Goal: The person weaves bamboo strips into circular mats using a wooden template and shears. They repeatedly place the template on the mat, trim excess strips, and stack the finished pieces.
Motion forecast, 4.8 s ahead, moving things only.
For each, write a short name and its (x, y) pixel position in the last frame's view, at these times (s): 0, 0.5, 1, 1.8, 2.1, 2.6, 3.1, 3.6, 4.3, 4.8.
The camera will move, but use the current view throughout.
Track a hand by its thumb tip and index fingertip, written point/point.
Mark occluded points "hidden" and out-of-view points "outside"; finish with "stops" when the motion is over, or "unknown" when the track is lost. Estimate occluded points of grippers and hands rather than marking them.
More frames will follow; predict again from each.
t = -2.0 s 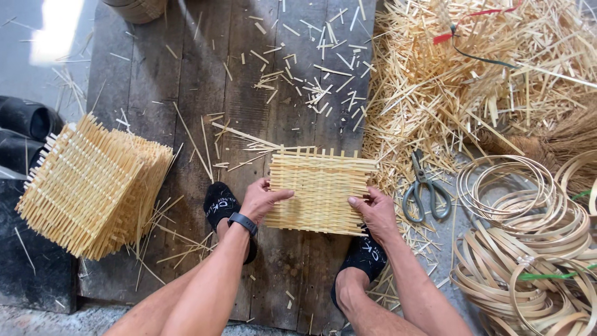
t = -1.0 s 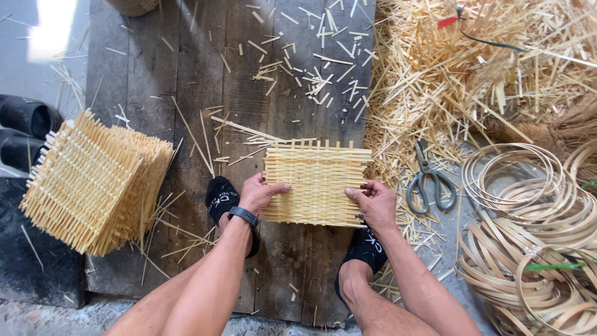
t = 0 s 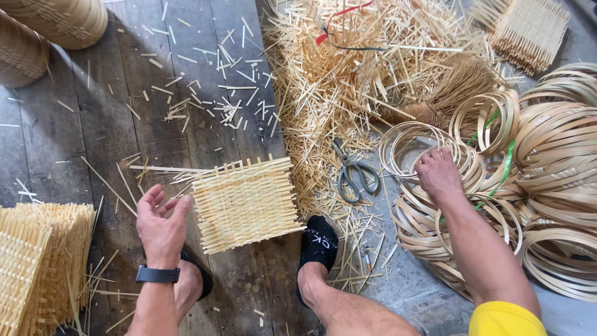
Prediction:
thin bamboo hoop: (417, 151) (467, 172) (506, 208) (430, 212) (436, 195) (368, 260) (338, 313) (278, 231) (245, 213) (254, 200)
left hand: (188, 198)/(158, 186) (215, 202)/(189, 183) (236, 207)/(219, 187) (390, 211)/(386, 189) (392, 191)/(384, 173) (354, 210)/(364, 210) (269, 200)/(289, 246) (214, 197)/(229, 209) (194, 189)/(200, 201) (224, 206)/(220, 198)
right hand: (425, 169)/(420, 170) (446, 189)/(454, 167) (480, 235)/(487, 231) (413, 267)/(413, 254) (416, 244)/(417, 238) (412, 244)/(418, 215) (297, 261)/(292, 256) (330, 184)/(310, 201) (288, 200)/(288, 195) (281, 188)/(285, 183)

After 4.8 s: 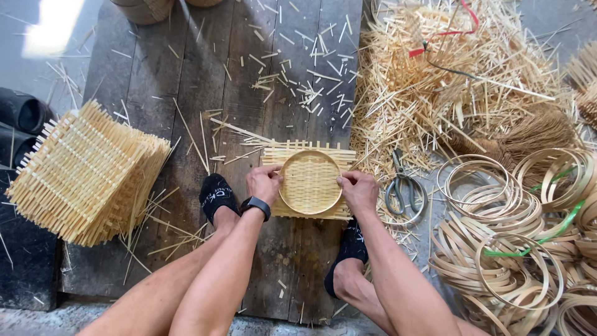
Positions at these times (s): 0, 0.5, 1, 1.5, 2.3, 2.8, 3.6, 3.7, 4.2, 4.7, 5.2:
woven bamboo mat: (310, 181) (310, 181) (310, 181) (310, 181) (317, 170) (311, 174) (328, 165) (314, 174) (307, 178) (315, 169) (332, 172)
thin bamboo hoop: (311, 182) (310, 183) (312, 183) (311, 184) (318, 178) (311, 180) (327, 169) (325, 182) (312, 185) (319, 177) (331, 181)
round wooden template with block handle: hidden hidden hidden hidden hidden hidden hidden (327, 170) (314, 184) (321, 178) (334, 182)
metal shears: (402, 184) (402, 184) (402, 184) (402, 184) (402, 184) (402, 184) (402, 184) (402, 184) (402, 184) (397, 187) (382, 201)
left hand: (281, 179)/(279, 171) (281, 177)/(278, 170) (282, 177)/(278, 172) (282, 180)/(278, 174) (314, 149)/(314, 148) (313, 150)/(313, 150) (325, 179)/(325, 158) (316, 203)/(330, 190) (334, 200)/(310, 164) (336, 201)/(332, 162) (345, 204)/(324, 167)
right hand: (340, 179)/(344, 175) (340, 180)/(343, 176) (339, 179)/(343, 175) (340, 178)/(343, 175) (298, 204)/(300, 172) (311, 175)/(321, 152) (435, 215)/(442, 209) (417, 239)/(415, 230) (433, 214)/(433, 210) (399, 212)/(413, 198) (380, 214)/(397, 205)

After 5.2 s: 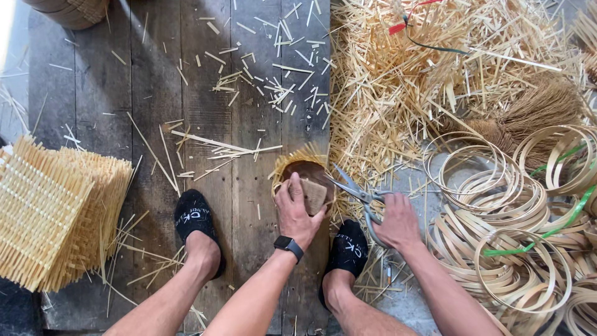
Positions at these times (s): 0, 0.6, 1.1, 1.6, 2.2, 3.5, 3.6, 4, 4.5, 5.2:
woven bamboo mat: (302, 177) (306, 183) (306, 184) (312, 188) (313, 195) (304, 197) (303, 197) (307, 201) (305, 204) hidden
thin bamboo hoop: (304, 186) (307, 190) (306, 190) (312, 190) (313, 197) (304, 199) (303, 200) (307, 202) (305, 205) (307, 209)
round wooden template with block handle: (307, 188) (310, 192) (309, 192) (312, 192) (316, 198) (305, 201) (304, 201) (308, 202) (307, 205) (311, 211)
metal shears: (366, 199) (358, 189) (362, 187) (366, 187) (360, 184) (355, 189) (359, 189) (357, 190) (358, 188) (385, 178)
left hand: (323, 208)/(293, 173) (321, 214)/(300, 173) (306, 219)/(308, 171) (322, 209)/(291, 172) (313, 219)/(318, 177) (317, 222)/(302, 178) (326, 215)/(293, 180) (317, 220)/(308, 180) (312, 225)/(310, 182) (307, 203)/(290, 177)
right hand: (365, 212)/(384, 200) (372, 194)/(381, 191) (377, 188)/(384, 189) (380, 193)/(389, 190) (368, 198)/(384, 187) (372, 192)/(380, 189) (372, 192)/(383, 191) (375, 194)/(380, 191) (374, 192)/(383, 193) (379, 193)/(403, 190)

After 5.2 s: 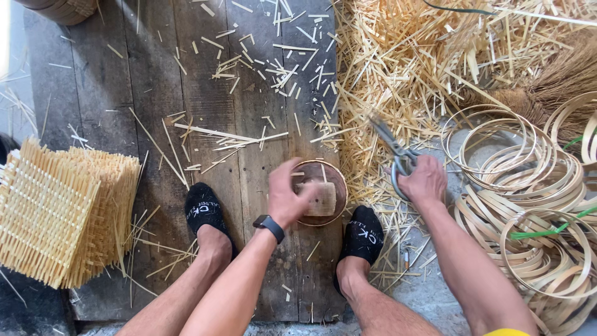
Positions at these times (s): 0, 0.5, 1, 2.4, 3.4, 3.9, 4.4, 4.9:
woven bamboo mat: hidden hidden hidden (307, 186) (271, 182) (221, 108) (190, 63) (186, 52)
thin bamboo hoop: (315, 192) (324, 189) (325, 191) (309, 191) (271, 182) (220, 108) (189, 63) (186, 52)
round wooden template with block handle: (317, 193) (317, 193) (324, 193) (320, 199) (341, 216) (343, 218) (350, 222) (302, 188)
left hand: (316, 186)/(297, 160) (310, 157)/(305, 157) (303, 160)/(295, 157) (294, 203)/(291, 187) (282, 197)/(270, 179) (217, 146)/(232, 138) (200, 102)/(201, 89) (275, 180)/(280, 176)
right hand: (392, 171)/(418, 167) (344, 174)/(347, 174) (346, 188)/(350, 187) (343, 205)/(353, 182) (369, 217)/(350, 204) (372, 217)/(355, 203) (378, 222)/(364, 207) (330, 183)/(314, 178)

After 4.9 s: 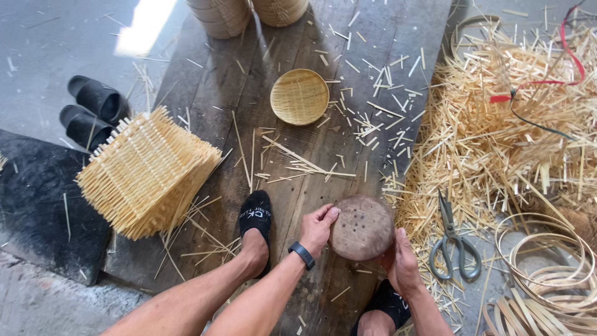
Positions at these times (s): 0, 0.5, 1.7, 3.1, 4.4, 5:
woven bamboo mat: (142, 170) (146, 164) (103, 103) (352, 215) (394, 245) (394, 245)
thin bamboo hoop: hidden hidden hidden hidden (587, 249) outside
left hand: (338, 213)/(340, 211) (196, 178)/(165, 145) (162, 190)/(151, 173) (323, 212)/(317, 202) (375, 211)/(372, 191) (451, 277)/(459, 265)
right hand: (394, 231)/(374, 224) (382, 251)/(375, 254) (380, 253)/(375, 252) (406, 229)/(413, 222) (574, 258)/(570, 254) outside

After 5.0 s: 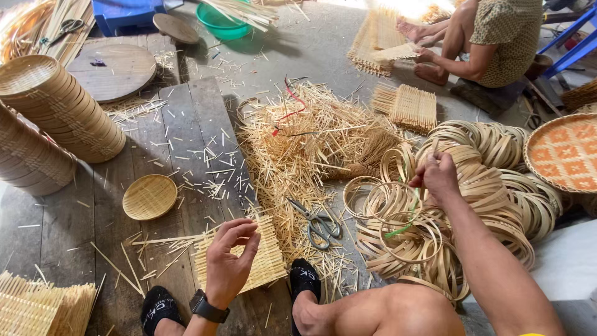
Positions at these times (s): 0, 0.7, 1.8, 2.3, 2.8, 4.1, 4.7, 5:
thin bamboo hoop: (424, 177) (300, 266) (249, 244) (244, 240) (240, 243) (246, 258) stops
left hand: (258, 236)/(257, 227) (248, 227)/(257, 228) (205, 217)/(215, 228) (199, 224)/(204, 240) (207, 242)/(206, 240) (220, 267)/(215, 264) (216, 266)/(211, 264) (213, 262)/(211, 259)
right hand: (431, 153)/(427, 156) (266, 225)/(263, 220) (274, 200)/(266, 217) (272, 196)/(276, 215) (266, 227)/(268, 226) (269, 241)/(270, 237) (267, 240)/(269, 236) (256, 250)/(262, 224)

